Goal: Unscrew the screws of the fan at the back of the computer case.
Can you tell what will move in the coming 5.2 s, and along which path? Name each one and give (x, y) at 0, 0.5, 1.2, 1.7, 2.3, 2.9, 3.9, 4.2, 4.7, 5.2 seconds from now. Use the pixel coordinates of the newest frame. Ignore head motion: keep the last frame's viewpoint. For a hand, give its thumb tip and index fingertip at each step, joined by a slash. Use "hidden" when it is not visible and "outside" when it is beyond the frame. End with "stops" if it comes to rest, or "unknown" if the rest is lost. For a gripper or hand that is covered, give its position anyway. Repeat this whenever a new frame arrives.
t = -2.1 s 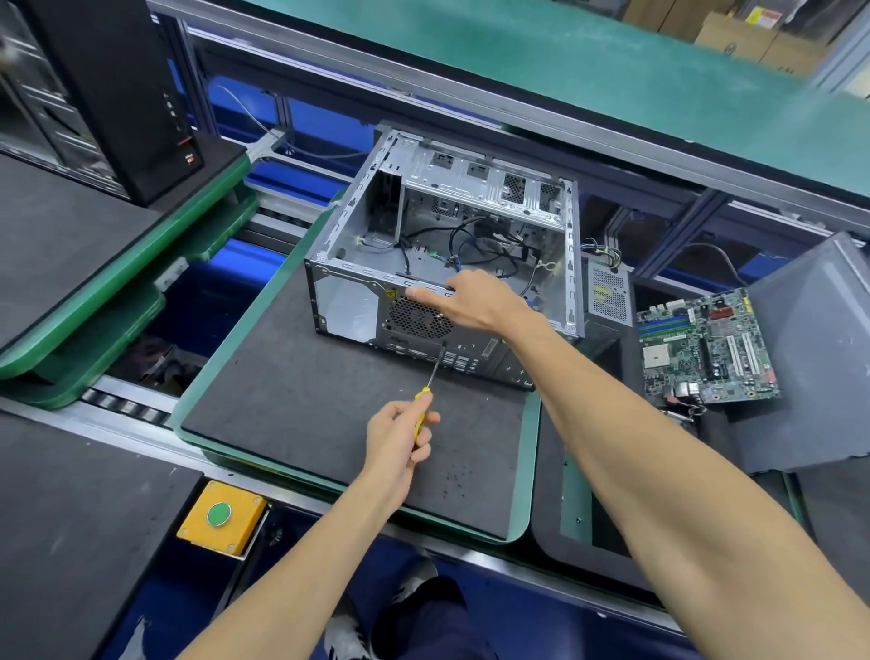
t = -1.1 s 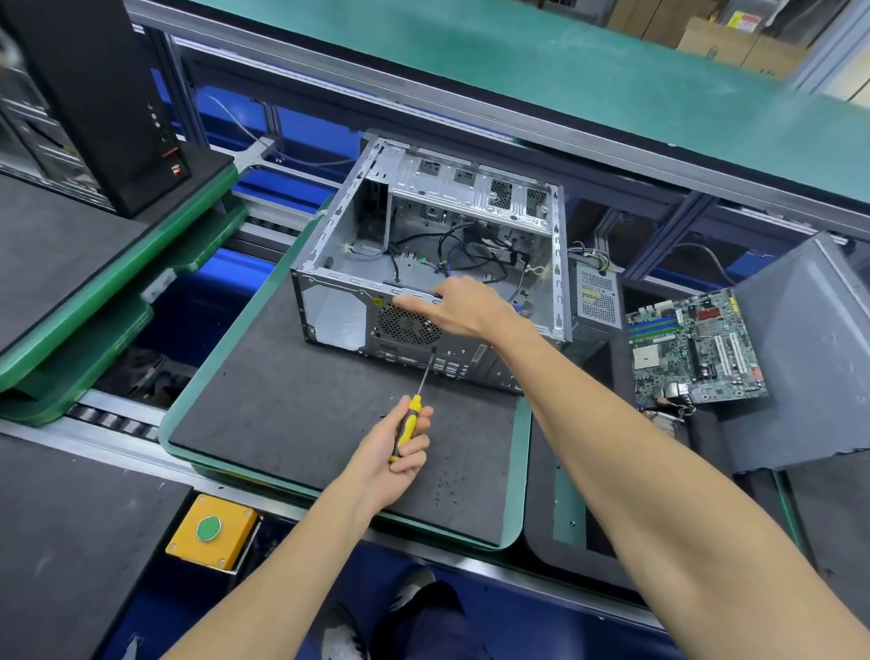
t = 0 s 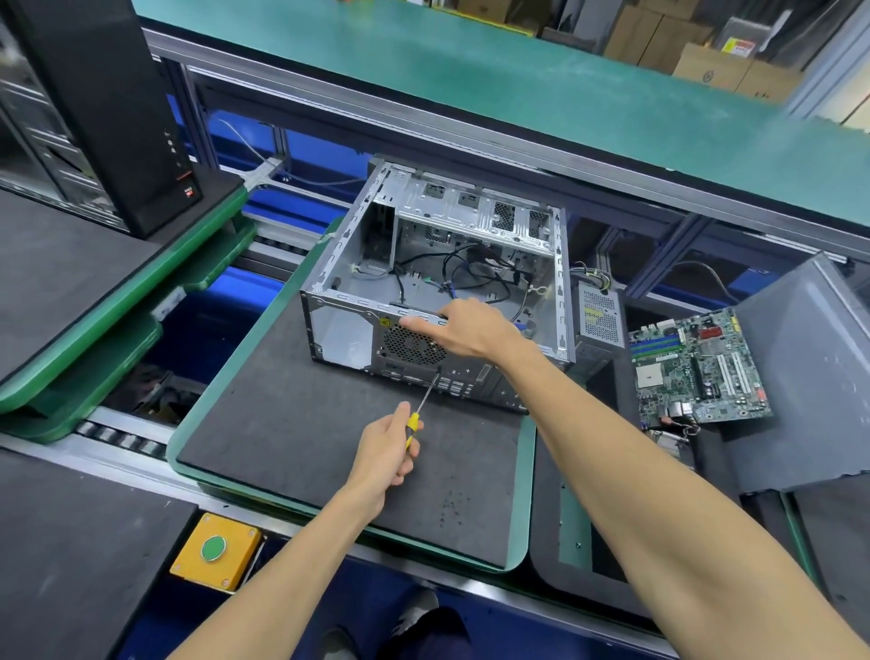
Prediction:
yellow-handled screwdriver: (415, 418) (413, 416) (410, 419) (389, 419) (364, 424) (389, 405) (418, 383) stops
small black screw: hidden hidden (436, 374) (438, 373) (395, 447) hidden hidden hidden hidden hidden
left hand: (407, 406)/(419, 432) (410, 406)/(414, 430) (401, 410)/(418, 437) (381, 411)/(397, 435) (358, 421)/(375, 440) (391, 406)/(399, 425) (423, 383)/(422, 405) stops
right hand: (401, 319)/(458, 334) (479, 317)/(472, 359) (435, 378)/(431, 382) (437, 372)/(431, 374) (399, 448)/(397, 450) (441, 359)/(438, 363) (457, 324)/(446, 321) (457, 337)/(446, 321) stops

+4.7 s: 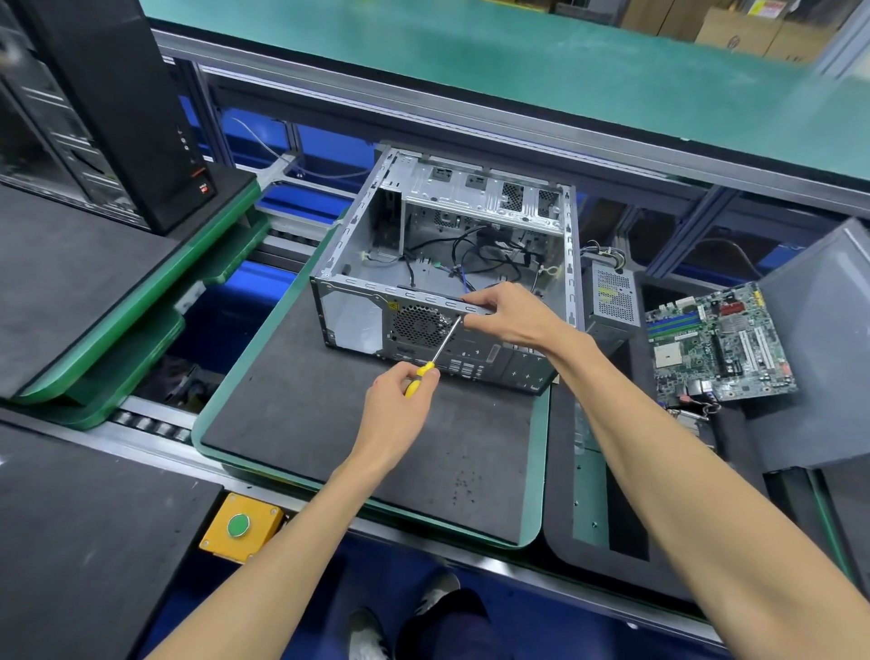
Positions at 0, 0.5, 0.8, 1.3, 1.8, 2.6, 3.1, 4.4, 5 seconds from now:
left hand: (431, 367)/(429, 388) (432, 364)/(429, 389) (448, 377)/(426, 382) (451, 366)/(439, 392) (437, 365)/(453, 390) (447, 369)/(454, 386) (429, 370)/(405, 378) (435, 362)/(426, 384) (433, 365)/(407, 369)

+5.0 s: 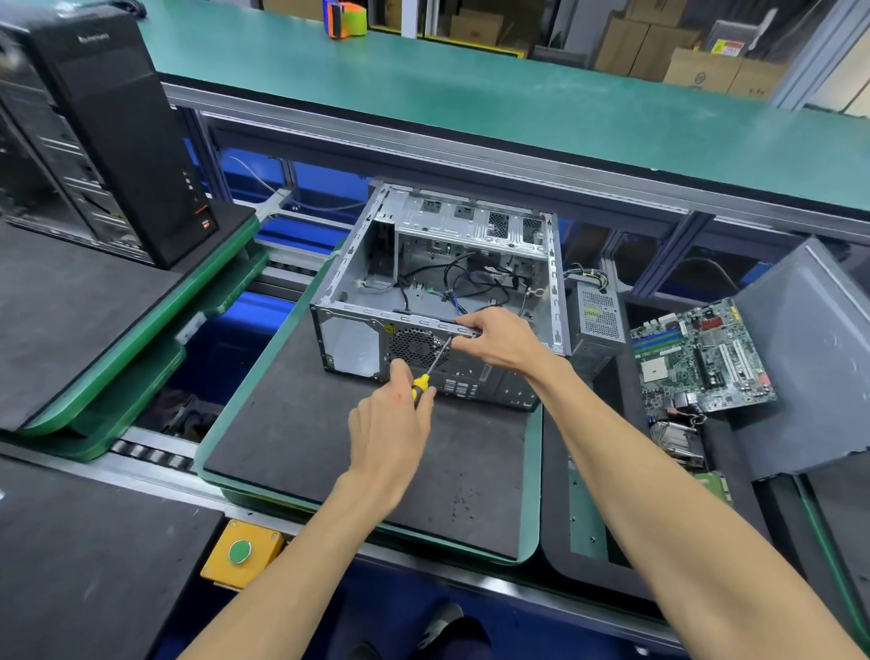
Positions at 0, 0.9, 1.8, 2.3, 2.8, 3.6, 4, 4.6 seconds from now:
yellow-handled screwdriver: (424, 380) (416, 382) (425, 386) (423, 387) (423, 387) (409, 393) (384, 395) (373, 410)
small black screw: hidden hidden hidden hidden (450, 342) (443, 347) (429, 384) (411, 438)
left hand: (428, 384)/(404, 388) (418, 387)/(399, 390) (418, 380)/(430, 408) (422, 379)/(432, 405) (441, 381)/(425, 399) (420, 396)/(410, 407) (395, 399)/(384, 410) (384, 412)/(377, 422)
right hand: (449, 336)/(446, 324) (453, 336)/(447, 324) (451, 336)/(449, 318) (474, 310)/(460, 303) (457, 346)/(442, 348) (443, 342)/(442, 346) (417, 372)/(416, 376) (415, 426)/(407, 423)

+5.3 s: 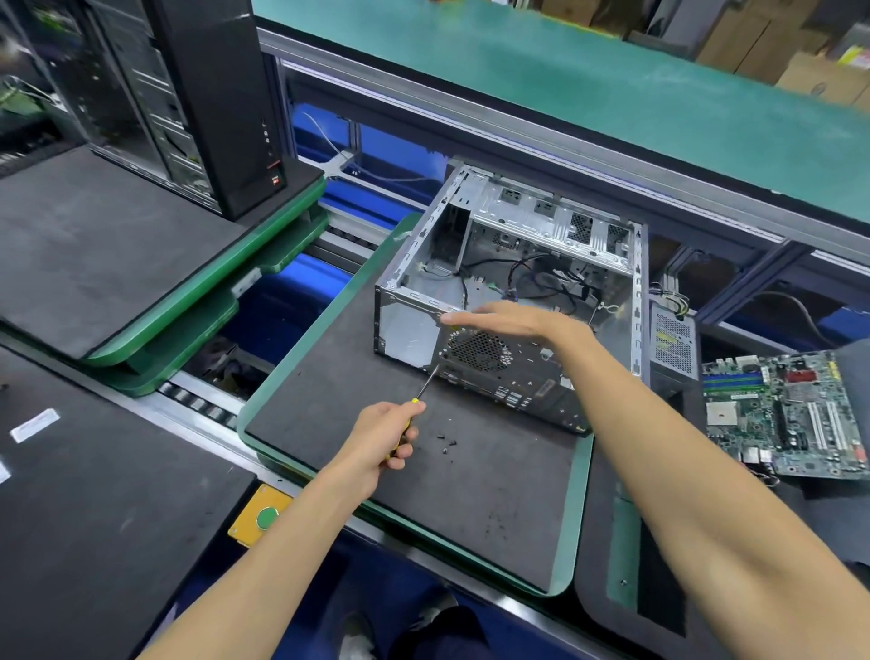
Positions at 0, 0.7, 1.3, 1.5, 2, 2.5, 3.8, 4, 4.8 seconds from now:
left hand: (424, 405)/(411, 414) (426, 399)/(413, 410) (420, 393)/(404, 401) (421, 391)/(418, 410) (427, 403)/(410, 412) (439, 403)/(422, 424) (423, 401)/(406, 424) (419, 400)/(424, 424) (418, 401)/(431, 421)
right hand: (438, 315)/(463, 321) (438, 322)/(500, 320) (442, 323)/(494, 332) (441, 325)/(503, 320) (442, 323)/(489, 335) (439, 325)/(502, 317) stops

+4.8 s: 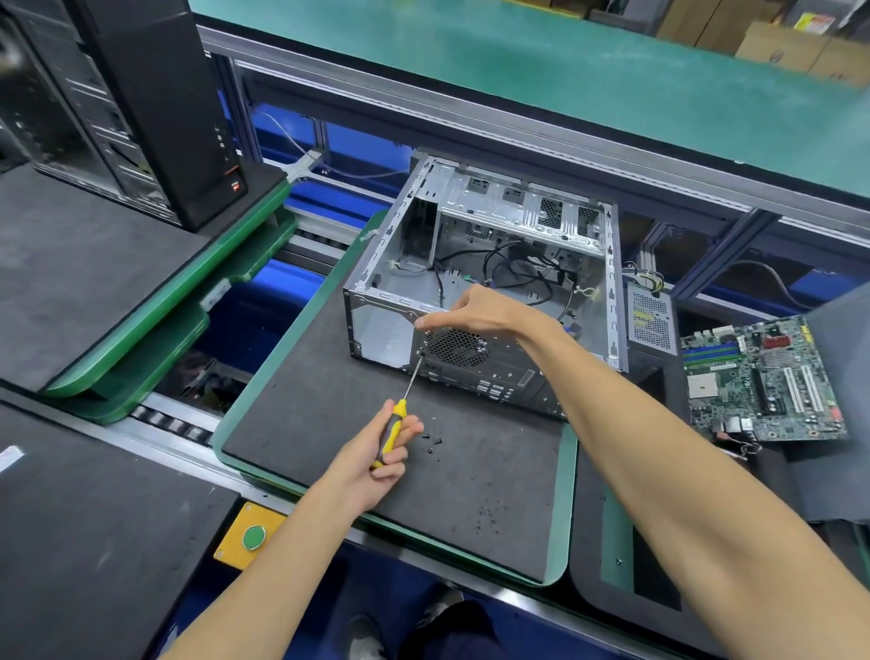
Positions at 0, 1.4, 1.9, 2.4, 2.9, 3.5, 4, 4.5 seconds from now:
left hand: (398, 403)/(413, 422) (395, 400)/(409, 416) (401, 397)/(402, 420) (416, 400)/(395, 412) (395, 395)/(395, 408) (401, 396)/(392, 417) (409, 393)/(397, 415) (398, 397)/(397, 407)

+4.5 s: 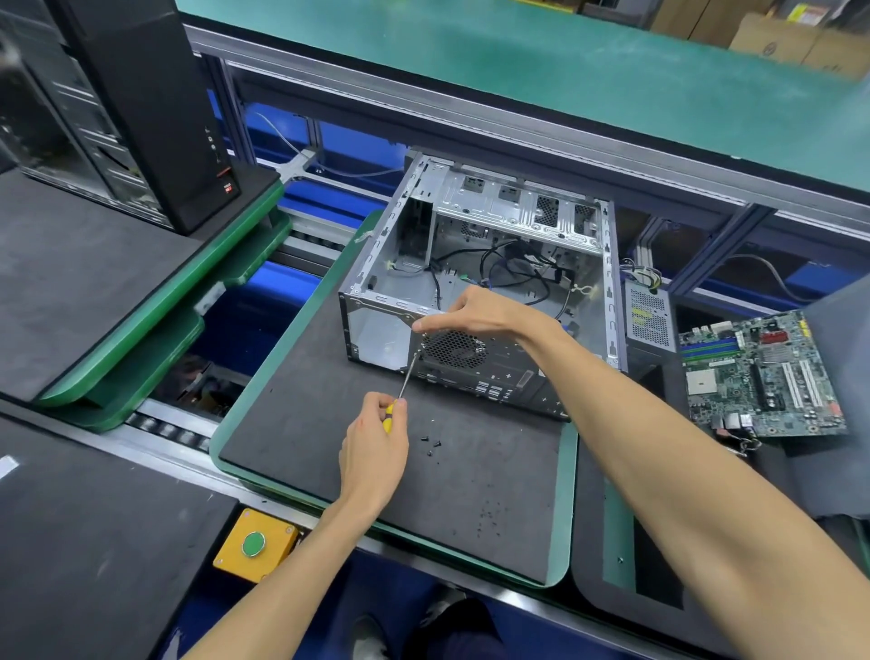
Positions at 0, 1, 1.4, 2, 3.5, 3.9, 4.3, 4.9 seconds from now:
yellow-handled screwdriver: (396, 404) hidden hidden (392, 423) (390, 403) (391, 403) (395, 397) (402, 409)
left hand: (397, 400)/(396, 411) (420, 358)/(423, 365) (418, 358)/(422, 365) (396, 420)/(382, 415) (392, 403)/(387, 407) (392, 402)/(388, 406) (396, 399)/(389, 406) (419, 410)/(401, 411)
right hand: (411, 327)/(473, 315) (411, 326)/(473, 312) (409, 323)/(466, 317) (413, 326)/(471, 316) (414, 324)/(447, 334) (414, 324)/(464, 338) stops

